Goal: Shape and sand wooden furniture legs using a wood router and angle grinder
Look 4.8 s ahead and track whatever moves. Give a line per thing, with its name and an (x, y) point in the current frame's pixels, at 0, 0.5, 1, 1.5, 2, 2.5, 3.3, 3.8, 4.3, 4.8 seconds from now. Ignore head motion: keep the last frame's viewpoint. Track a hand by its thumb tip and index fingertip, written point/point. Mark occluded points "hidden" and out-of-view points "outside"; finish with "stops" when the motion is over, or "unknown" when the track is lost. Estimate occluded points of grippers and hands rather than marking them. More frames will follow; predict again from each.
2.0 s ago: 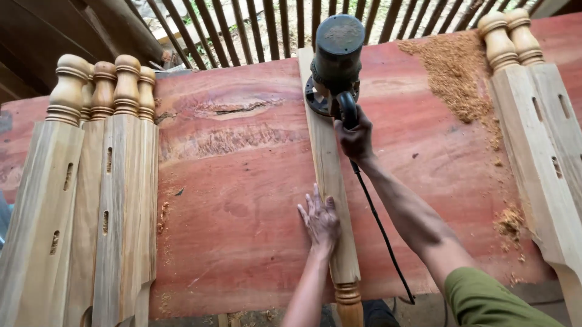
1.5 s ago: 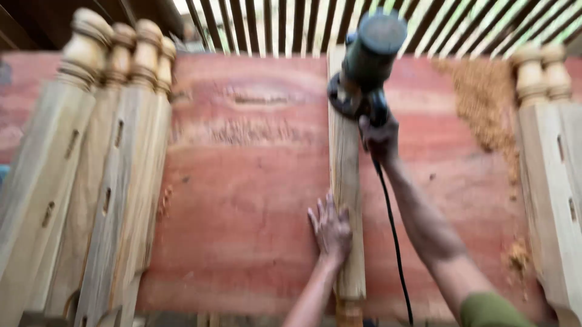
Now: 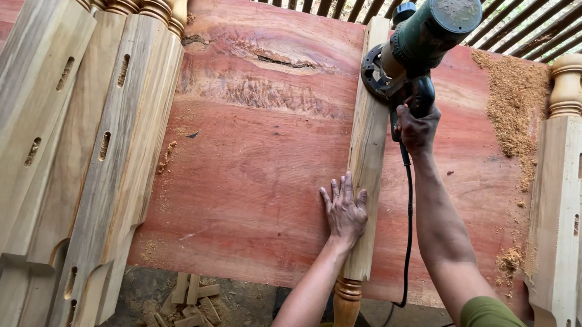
green wood router: (414, 55) (414, 60) (416, 70) (422, 82) (413, 117) (407, 160) (398, 216) (394, 258) (393, 288) (395, 307)
wooden furniture leg with turned end: (366, 163) (367, 164) (368, 163) (367, 164) (367, 176) (365, 182) (353, 212) (349, 228) (347, 236) (347, 245)
left hand: (366, 190)/(349, 172) (365, 190)/(349, 172) (366, 190)/(350, 173) (366, 192)/(349, 174) (357, 193)/(348, 176) (344, 197)/(346, 179) outside/(347, 325) outside/(339, 320) stops
right hand: (400, 104)/(403, 103) (401, 110)/(405, 108) (406, 123)/(410, 121) (401, 136)/(405, 135) (392, 164)/(396, 163) (386, 204)/(390, 203) (379, 257)/(384, 255) (372, 295)/(378, 295) (369, 324)/(375, 324) outside

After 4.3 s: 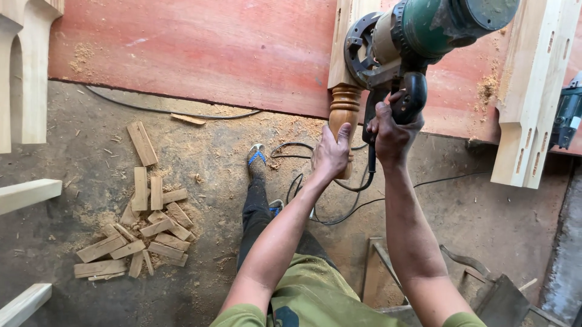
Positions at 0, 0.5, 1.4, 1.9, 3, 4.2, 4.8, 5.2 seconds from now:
green wood router: (414, 42) (414, 65) (410, 79) (411, 69) (421, 23) outside outside outside
wooden furniture leg with turned end: (355, 11) (354, 23) (353, 30) (354, 24) outside outside outside outside
left hand: (348, 122)/(337, 134) (348, 123)/(336, 134) (347, 124)/(336, 135) (348, 124)/(337, 136) (350, 120)/(336, 132) (367, 18)/(341, 3) (370, 8)/outside (383, 37)/outside
right hand: (381, 103)/(388, 99) (378, 129)/(385, 126) (373, 142)/(380, 140) (375, 135)/(382, 134) (385, 96)/(391, 94) (398, 20)/(403, 17) outside outside

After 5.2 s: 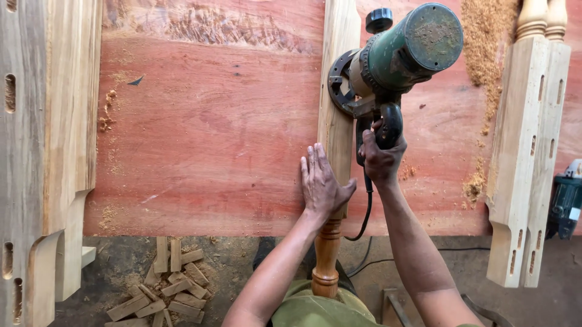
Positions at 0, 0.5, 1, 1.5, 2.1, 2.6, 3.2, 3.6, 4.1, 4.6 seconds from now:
green wood router: (387, 67) (389, 40) (389, 16) outside outside outside outside outside outside outside
wooden furniture leg with turned end: (337, 111) (336, 106) (334, 103) (334, 99) (333, 96) (334, 91) (334, 88) (333, 88) (334, 87) (342, 94)
right hand: (366, 129)/(371, 127) (368, 106)/(371, 103) (371, 83)/(375, 78) (373, 65)/(377, 61) (377, 54)/(383, 49) (381, 52)/(389, 47) (374, 43)/(385, 41) (373, 38)/(382, 34) (372, 29)/(381, 26) (392, 18)/(397, 8)

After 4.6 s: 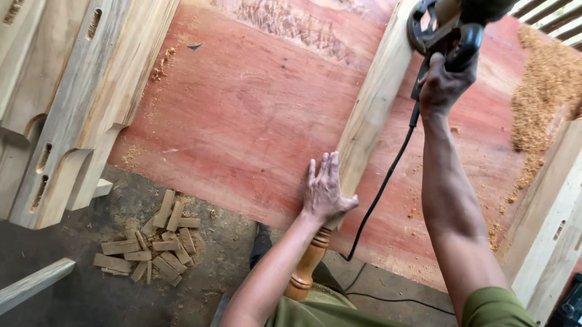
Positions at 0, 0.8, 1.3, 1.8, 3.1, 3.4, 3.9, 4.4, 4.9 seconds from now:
green wood router: (457, 16) (513, 263) (519, 274) (515, 266) (518, 263) (533, 272) (502, 259) (506, 201) (507, 39)
wooden furniture leg with turned end: (370, 114) (362, 143) (362, 133) (397, 144) (463, 64) (402, 103) (379, 131) (393, 131) (394, 127)
left hand: (355, 199)/(335, 153) (343, 203)/(327, 177) (315, 186)/(302, 146) (350, 192)/(347, 156) outside (402, 82)/(433, 108) (383, 115)/(405, 132) (391, 147)/(375, 120) (389, 138)/(379, 119)
right hand: (439, 56)/(447, 47) (493, 306)/(500, 300) (497, 312)/(504, 303) (487, 301)/(497, 294) (504, 293)/(511, 288) (522, 304)/(526, 301) (472, 297)/(479, 295) (465, 245)/(480, 241) (451, 95)/(464, 88)

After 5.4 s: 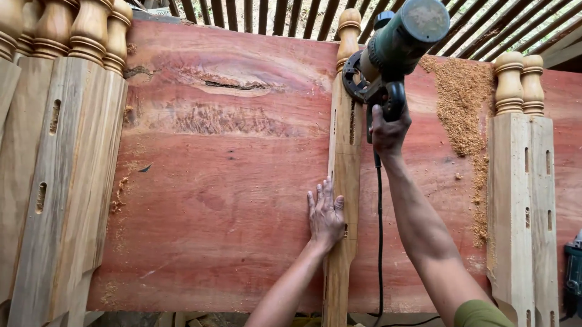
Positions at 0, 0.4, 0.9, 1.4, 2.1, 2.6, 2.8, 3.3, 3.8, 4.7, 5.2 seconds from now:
green wood router: (389, 53) (387, 49) (384, 56) (383, 78) (380, 128) (379, 172) (380, 190) (379, 218) (379, 232) (378, 236) (380, 227)
wooden furniture leg with turned end: (344, 177) (344, 178) (342, 179) (341, 182) (342, 184) (337, 199) (336, 197) (334, 199) (333, 199) (332, 199) (333, 195)
left hand: (341, 197)/(330, 178) (341, 195)/(331, 177) (340, 196)/(330, 177) (340, 197)/(328, 178) (332, 200)/(327, 181) (329, 253)/(322, 229) (329, 266)/(322, 242) stops
right hand: (376, 106)/(379, 100) (378, 102)/(377, 99) (375, 107)/(376, 104) (371, 128)/(373, 124) (364, 177)/(367, 174) (361, 223)/(365, 221) (360, 241)/(364, 239) (356, 266)/(362, 265) (355, 281)/(360, 278) (352, 282)/(358, 280) (354, 274)/(360, 272)

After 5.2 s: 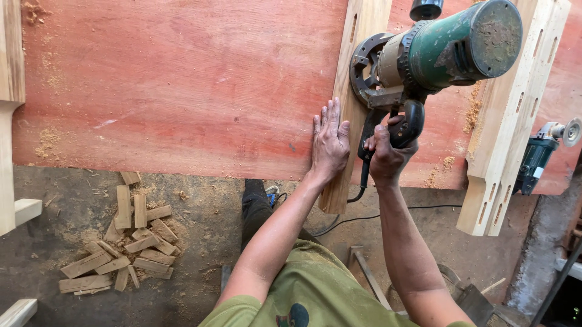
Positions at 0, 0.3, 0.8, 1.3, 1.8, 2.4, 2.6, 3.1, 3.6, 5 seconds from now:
green wood router: (425, 62) (427, 47) (433, 20) outside outside outside outside outside outside outside
wooden furniture leg with turned end: (364, 32) (366, 24) (371, 29) (374, 27) (373, 25) (375, 18) (374, 18) (374, 15) (372, 18) (379, 43)
left hand: (346, 122)/(337, 99) (347, 122)/(338, 99) (359, 123)/(342, 94) (361, 120)/(344, 92) (360, 119)/(344, 93) (361, 116)/(345, 88) (361, 117)/(345, 89) (360, 115)/(344, 90) (359, 116)/(343, 92) (361, 126)/(345, 99)
right hand: (378, 125)/(386, 121) (385, 113)/(393, 109) (391, 92)/(397, 88) (397, 66)/(405, 62) (403, 36)/(410, 32) outside outside outside outside (495, 53)/(504, 39)

